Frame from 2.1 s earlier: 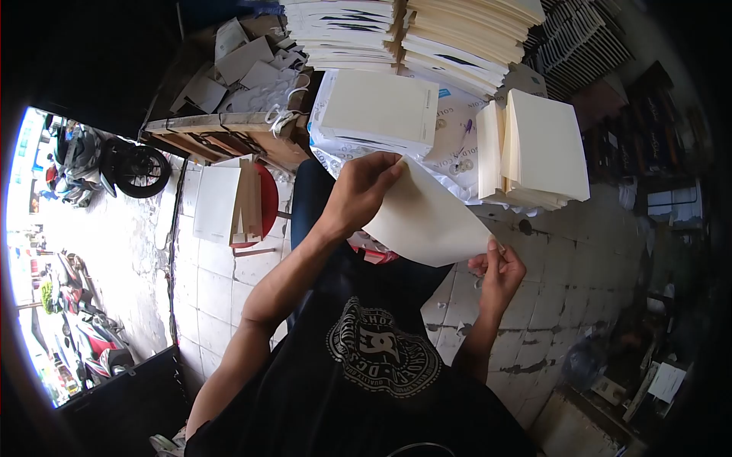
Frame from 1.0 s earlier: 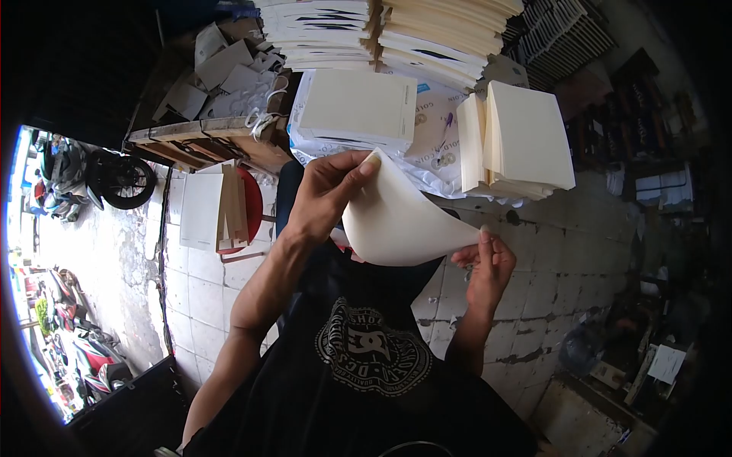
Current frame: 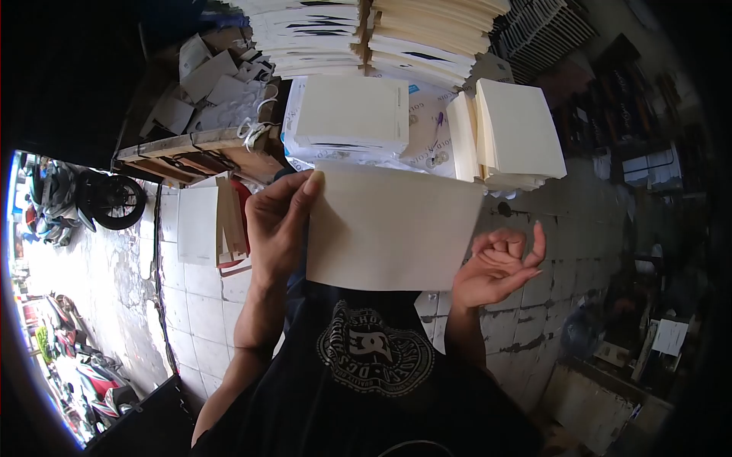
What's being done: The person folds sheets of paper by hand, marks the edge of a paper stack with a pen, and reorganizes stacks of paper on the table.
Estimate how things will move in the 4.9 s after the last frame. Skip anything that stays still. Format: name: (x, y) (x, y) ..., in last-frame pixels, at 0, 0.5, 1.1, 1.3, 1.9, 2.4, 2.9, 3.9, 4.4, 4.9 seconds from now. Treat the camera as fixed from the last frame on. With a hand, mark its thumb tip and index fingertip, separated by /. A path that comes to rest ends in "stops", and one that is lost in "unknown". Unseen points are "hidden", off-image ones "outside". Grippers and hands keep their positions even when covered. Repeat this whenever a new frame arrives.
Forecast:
cream folded paper sheet: (391, 228) (312, 224) (231, 204) (210, 203) (410, 143) (464, 111) (407, 117) (348, 101) stops
left hand: (313, 180)/(323, 174) (294, 210)/(296, 193) (197, 195)/(204, 187) (198, 209)/(198, 202) (290, 159)/(287, 142) (357, 250)/(350, 243) (356, 240)/(351, 234) (295, 137)/(292, 133) stops
right hand: (541, 270)/(537, 223) (305, 204)/(299, 178) (290, 191)/(296, 166) (302, 274)/(302, 257) (465, 177)/(463, 167) (517, 169)/(523, 155) (471, 121)/(474, 111) (395, 101)/(400, 99) stops

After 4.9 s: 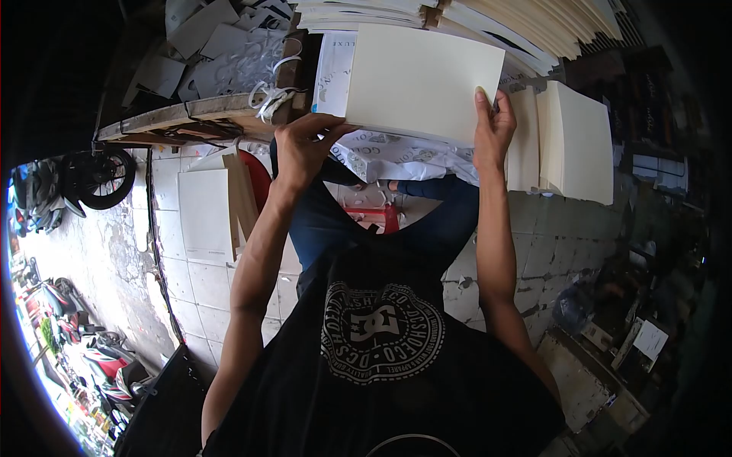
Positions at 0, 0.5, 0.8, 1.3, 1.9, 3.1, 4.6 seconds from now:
cream folded paper sheet: (584, 141) (584, 141) (584, 141) (584, 141) (584, 141) (584, 141) (403, 251)
white book block with cream cover page: hidden hidden hidden hidden hidden (446, 70) (405, 108)
left hand: (346, 128)/(341, 118) (347, 123)/(340, 120) (350, 118)/(340, 124) (348, 117)/(339, 124) (350, 116)/(341, 123) (357, 86)/(355, 81) (434, 212)/(443, 200)
right hand: (478, 92)/(480, 88) (476, 93)/(478, 87) (477, 92)/(475, 97) (473, 94)/(477, 108) (468, 99)/(479, 107) (608, 170)/(628, 158) (445, 225)/(439, 218)

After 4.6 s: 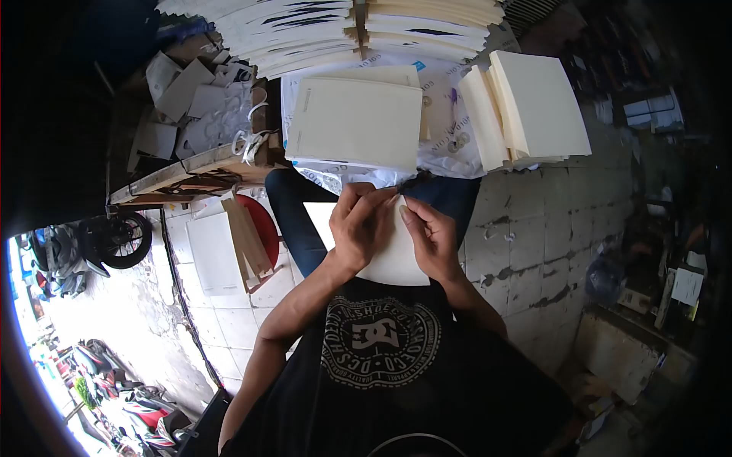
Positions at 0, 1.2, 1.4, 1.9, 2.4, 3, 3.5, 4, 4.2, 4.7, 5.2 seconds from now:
cream folded paper sheet: (383, 251) (388, 248) (451, 210) (613, 150) (563, 72) (527, 72) (345, 94) (349, 104) stops
white book block with cream cover page: (355, 122) (355, 122) (355, 122) (351, 123) (299, 133) (299, 133) hidden hidden hidden hidden hidden
left hand: (390, 205)/(391, 191) (393, 221)/(388, 210) (265, 145)/(264, 143) (361, 184)/(363, 140) (242, 407)/(354, 386) (442, 245)/(436, 243) (295, 114)/(285, 130) (302, 117)/(289, 127) (304, 114)/(290, 126) (303, 117)/(289, 123) (236, 131)/(242, 143)
right hand: (403, 214)/(397, 209) (400, 220)/(397, 216) (524, 226)/(516, 229) (653, 257)/(664, 245) (586, 162)/(587, 156) (561, 165)/(567, 158) (412, 120)/(425, 126) (410, 122)/(423, 126) (410, 123)/(423, 127) (411, 124)/(422, 124) (401, 144)/(402, 121)

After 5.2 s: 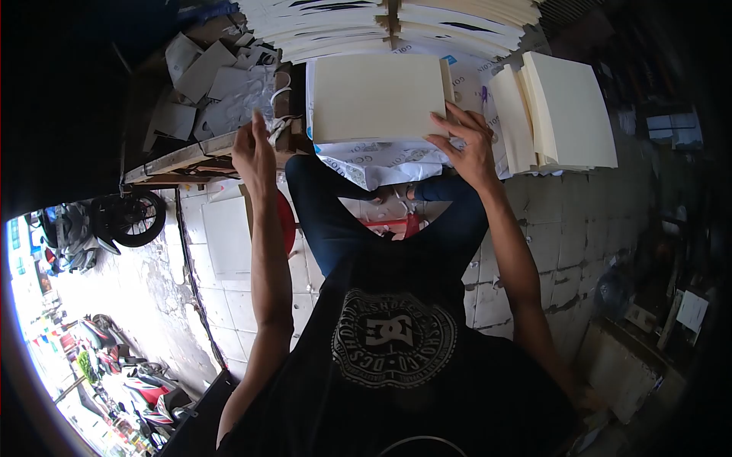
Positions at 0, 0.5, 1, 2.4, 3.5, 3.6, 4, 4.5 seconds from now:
cream folded paper sheet: (379, 97) (380, 96) (377, 90) outside outside stops
cream folded paper sheet: (572, 111) (572, 111) (572, 111) (572, 111) (423, 235) (417, 250) (432, 228) (567, 138)
left hand: (258, 115)/(264, 128) (322, 207)/(310, 196) (357, 138)/(363, 110) (317, 231)/(306, 200) (425, 194)/(426, 179) (427, 203)/(426, 183) (384, 181)/(383, 176) (237, 96)/(225, 88)
right hand: (430, 140)/(433, 116) (429, 138)/(432, 115) (391, 157)/(396, 103) unknown

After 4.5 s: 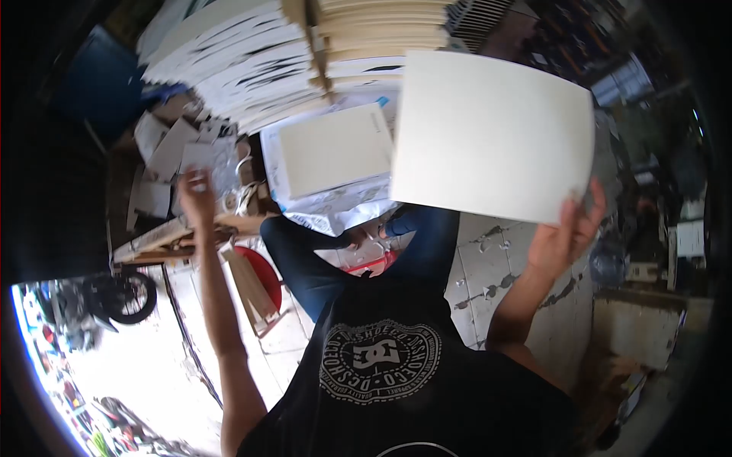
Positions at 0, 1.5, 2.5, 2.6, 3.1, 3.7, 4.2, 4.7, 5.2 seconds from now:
cream folded paper sheet: (492, 137) (338, 142) (336, 149) (335, 150) (333, 153) hidden hidden hidden hidden
cream folded paper sheet: (501, 113) (501, 113) (501, 113) (501, 113) (501, 113) (501, 113) (501, 113) (516, 113) (420, 272)
white book block with cream cover page: (335, 149) hidden hidden hidden hidden (329, 128) (330, 152) stops
left hand: (207, 170)/(195, 165) (293, 192)/(289, 198) (290, 192)/(290, 198) (290, 191)/(291, 197) (297, 204)/(296, 213) (289, 171)/(290, 163) (273, 169)/(258, 153) (346, 202)/(335, 170) (408, 224)/(407, 220)
right hand: (564, 199)/(579, 168) (383, 150)/(386, 150) (373, 160)/(389, 137) (329, 200)/(340, 157) (346, 209)/(351, 161) (469, 114)/(491, 99) (552, 126)/(559, 125) (571, 116)/(574, 116) (437, 229)/(435, 220)

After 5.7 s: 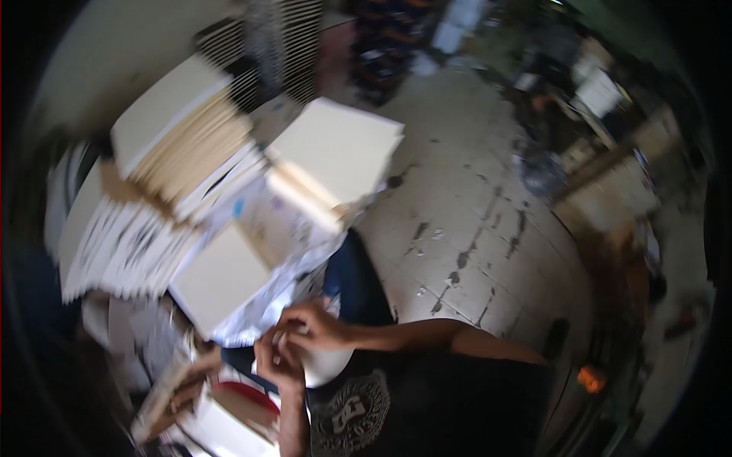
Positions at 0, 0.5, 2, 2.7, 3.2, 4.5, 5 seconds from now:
cream folded paper sheet: (323, 358) (328, 264) (223, 279) stops
left hand: (280, 335)/(276, 327) (141, 361)/(135, 364) (199, 315)/(203, 327) (200, 315)/(202, 326) (200, 314)/(203, 328) (200, 336)/(221, 343) (207, 334)/(222, 343)
right hand: (285, 334)/(283, 327) (446, 246)/(426, 220) (252, 266)/(269, 257) (255, 268)/(267, 259) (267, 284)/(255, 264) (249, 329)/(224, 291) (279, 305)/(265, 267)

